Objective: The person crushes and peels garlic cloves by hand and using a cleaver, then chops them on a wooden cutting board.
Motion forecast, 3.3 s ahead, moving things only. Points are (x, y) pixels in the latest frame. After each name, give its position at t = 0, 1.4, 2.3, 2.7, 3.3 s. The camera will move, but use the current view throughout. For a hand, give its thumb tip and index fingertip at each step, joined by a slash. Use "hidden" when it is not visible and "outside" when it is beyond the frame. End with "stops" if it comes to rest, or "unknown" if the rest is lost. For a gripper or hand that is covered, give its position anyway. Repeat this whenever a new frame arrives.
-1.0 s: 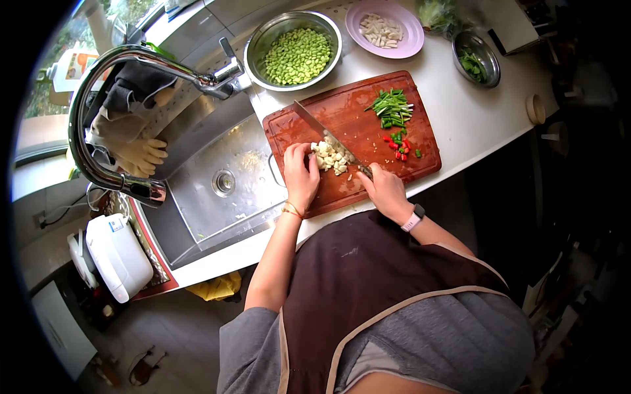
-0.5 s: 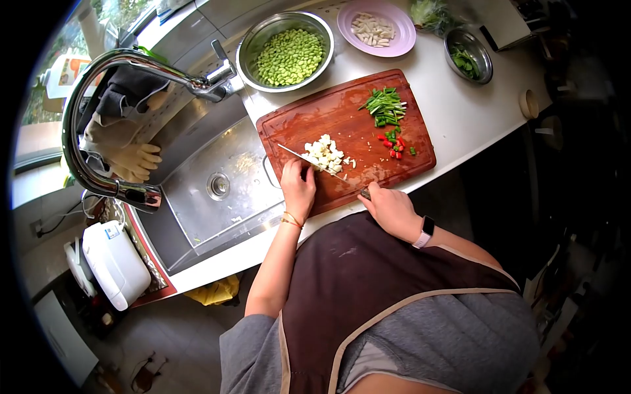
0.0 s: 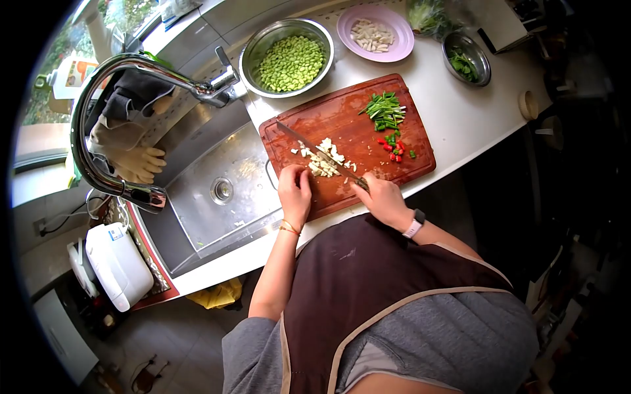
steel cleaver: (319, 154) (346, 173) (359, 154) (362, 166) (337, 176)
pile of chopped garlic: (323, 160) (329, 154) (340, 132) stops
left hand: (303, 173)/(300, 170) (311, 159)/(311, 148) (333, 153)/(342, 149) (350, 157)/(361, 149) (259, 177)/(256, 181)
right hand: (354, 188)/(366, 188) (385, 168)/(397, 161) (396, 156)/(404, 143) (390, 165)/(399, 156) (374, 189)/(377, 177)

